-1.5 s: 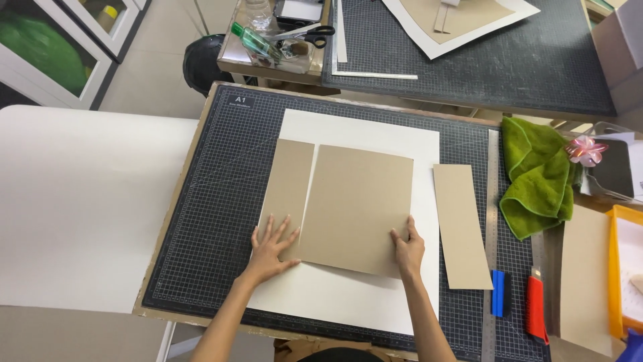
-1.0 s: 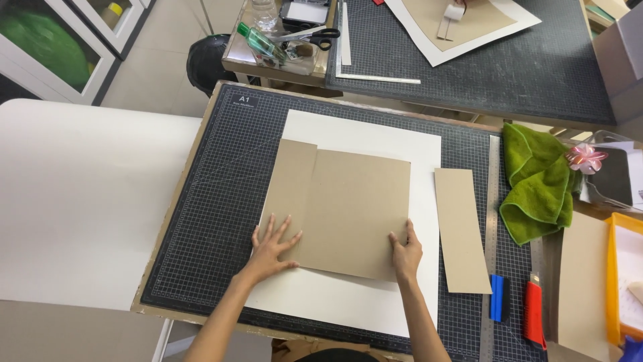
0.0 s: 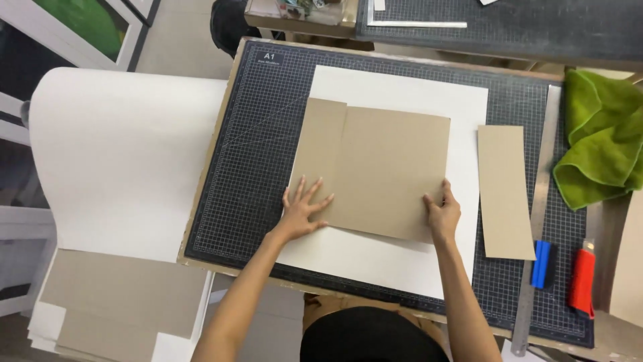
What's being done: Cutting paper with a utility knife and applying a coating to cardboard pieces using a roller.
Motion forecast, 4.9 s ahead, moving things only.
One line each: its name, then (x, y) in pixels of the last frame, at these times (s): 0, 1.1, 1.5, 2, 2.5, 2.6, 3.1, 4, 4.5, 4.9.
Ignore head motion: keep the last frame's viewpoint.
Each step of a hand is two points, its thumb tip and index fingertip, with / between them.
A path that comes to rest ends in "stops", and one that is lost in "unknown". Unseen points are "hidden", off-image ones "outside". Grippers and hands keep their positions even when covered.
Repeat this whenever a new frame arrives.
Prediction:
narrow cardboard strip: (505, 192) (506, 192) (510, 196) (407, 257) (373, 261) (373, 261) (375, 263) (367, 264) stops
left hand: (329, 226)/(334, 199) (332, 218)/(334, 198) (332, 217)/(333, 197) (329, 217)/(333, 200) (330, 220)/(334, 201) (331, 222)/(334, 201) (328, 218)/(318, 197) (327, 217)/(308, 194) (327, 218)/(310, 197) (324, 217)/(306, 191)
right hand: (427, 196)/(446, 180) (486, 224)/(530, 227) (479, 226)/(525, 234) (448, 289)/(434, 280) (402, 289)/(386, 278) (402, 288)/(385, 277) (406, 272)/(431, 235) (399, 266)/(426, 239) (400, 280)/(414, 244) (397, 300)/(406, 248)

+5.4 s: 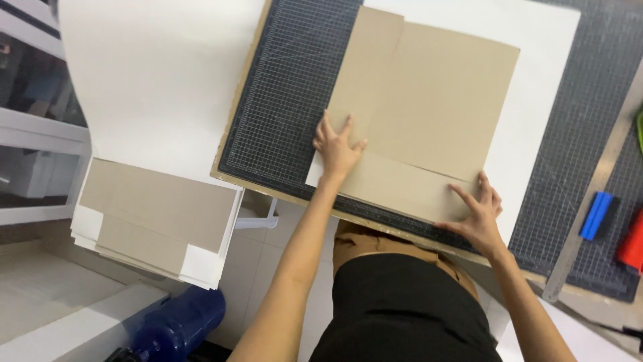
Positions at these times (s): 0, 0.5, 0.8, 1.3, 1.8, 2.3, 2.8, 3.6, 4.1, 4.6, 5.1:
narrow cardboard strip: (409, 190) (409, 189) (407, 189) (407, 189) (409, 191) (413, 190) (407, 188) (405, 188) (404, 186) (429, 192) (531, 119)
left hand: (365, 143)/(351, 118) (365, 144)/(349, 116) (365, 145)/(347, 116) (364, 143)/(347, 115) (365, 142)/(351, 115) (363, 140)/(361, 122) (369, 141)/(361, 127) (367, 139)/(361, 121) (368, 139)/(370, 119) stops
right hand: (434, 228)/(450, 184) (433, 227)/(447, 186) (433, 228)/(447, 188) (432, 229)/(446, 188) (434, 227)/(446, 187) (434, 228)/(445, 186) (433, 228)/(445, 188) (432, 227)/(445, 186) (432, 225)/(446, 184) (507, 200)/(490, 191) (508, 158)/(560, 152)

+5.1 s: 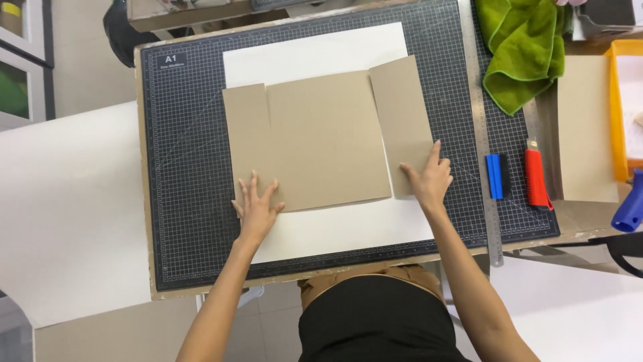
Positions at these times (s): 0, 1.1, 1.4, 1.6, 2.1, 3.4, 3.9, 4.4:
left hand: (283, 205)/(276, 184) (284, 204)/(277, 184) (284, 204)/(278, 185) (283, 203)/(277, 184) (283, 204)/(277, 185) (280, 197)/(253, 185) (279, 197)/(252, 186) (279, 199)/(249, 187)
right hand: (403, 166)/(439, 144) (399, 165)/(418, 153) (392, 168)/(428, 147) (395, 169)/(433, 143) (397, 169)/(433, 139) (394, 172)/(398, 159) (392, 173)/(398, 160) (390, 177)/(398, 163)

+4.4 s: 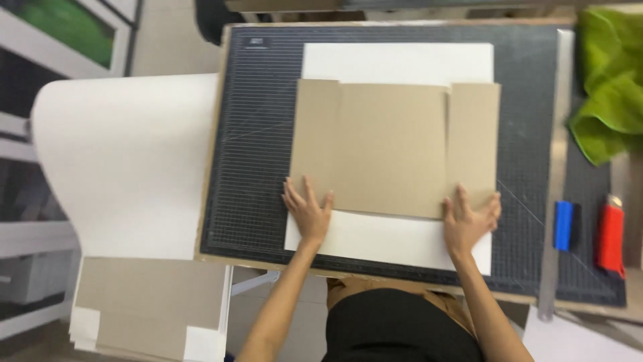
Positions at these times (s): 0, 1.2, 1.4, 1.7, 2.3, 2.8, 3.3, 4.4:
narrow cardboard strip: (313, 143) (315, 139) (315, 140) (316, 138) (317, 136) (316, 135) (317, 137) (343, 137)
left hand: (331, 194)/(306, 176) (326, 145)/(323, 143) (337, 117)/(329, 119) (345, 103)/(332, 89) (338, 99)/(337, 82) (339, 100)/(337, 82) (339, 102)/(337, 83) outside
right hand: (447, 199)/(459, 187) (452, 158)/(459, 152) (452, 132)/(461, 137) (448, 114)/(457, 103) (447, 111)/(449, 97) (447, 114)/(451, 100) (436, 178)/(444, 157) outside

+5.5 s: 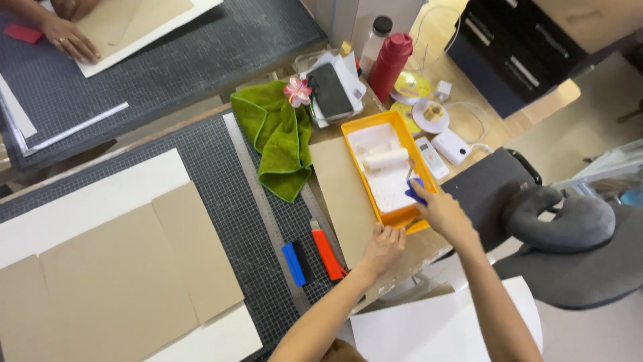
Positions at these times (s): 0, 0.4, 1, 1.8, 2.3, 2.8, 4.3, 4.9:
paint roller with blue handle: (408, 183) (402, 164) (426, 208) (407, 186) (427, 216) (424, 179) (106, 264) (131, 248)
left hand: (395, 239)/(401, 232) (394, 239)/(401, 232) (395, 240)/(400, 233) (403, 238)/(401, 239) (403, 240)/(400, 239) (413, 239)/(414, 241) (230, 340)/(226, 315) (227, 350)/(215, 312)
right hand: (414, 207)/(410, 187) (405, 185)/(401, 164) (435, 234)/(427, 209) (417, 216)/(412, 193) (437, 232)/(432, 208) (437, 197)/(434, 177) (122, 298)/(117, 274) (141, 279)/(145, 252)

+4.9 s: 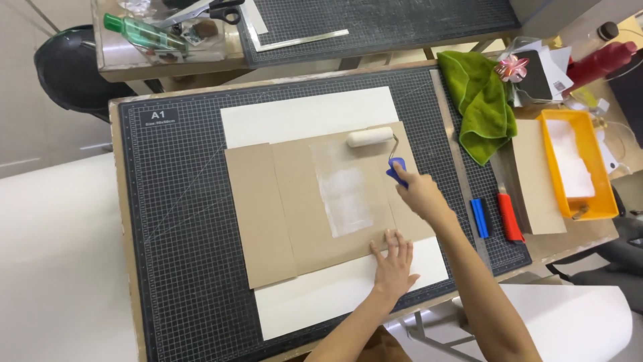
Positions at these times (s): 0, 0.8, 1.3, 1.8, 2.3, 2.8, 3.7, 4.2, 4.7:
paint roller with blue handle: (391, 160) (408, 172) (411, 140) (422, 162) (433, 223) (451, 269) (449, 272) (437, 220) (425, 170)
left hand: (419, 275)/(411, 240) (418, 275)/(409, 242) (418, 274)/(409, 242) (420, 276)/(411, 244) (401, 234)/(398, 223) (388, 183)/(391, 181) (390, 181)/(390, 179) (391, 188)/(392, 176) (412, 258)/(411, 241)
right hand: (402, 189)/(397, 167) (420, 193)/(410, 174) (423, 167)/(413, 146) (434, 184)/(422, 162) (445, 258)/(436, 230) (458, 303)/(450, 272) (459, 308)/(451, 273) (447, 255)/(435, 228) (436, 204)/(425, 180)

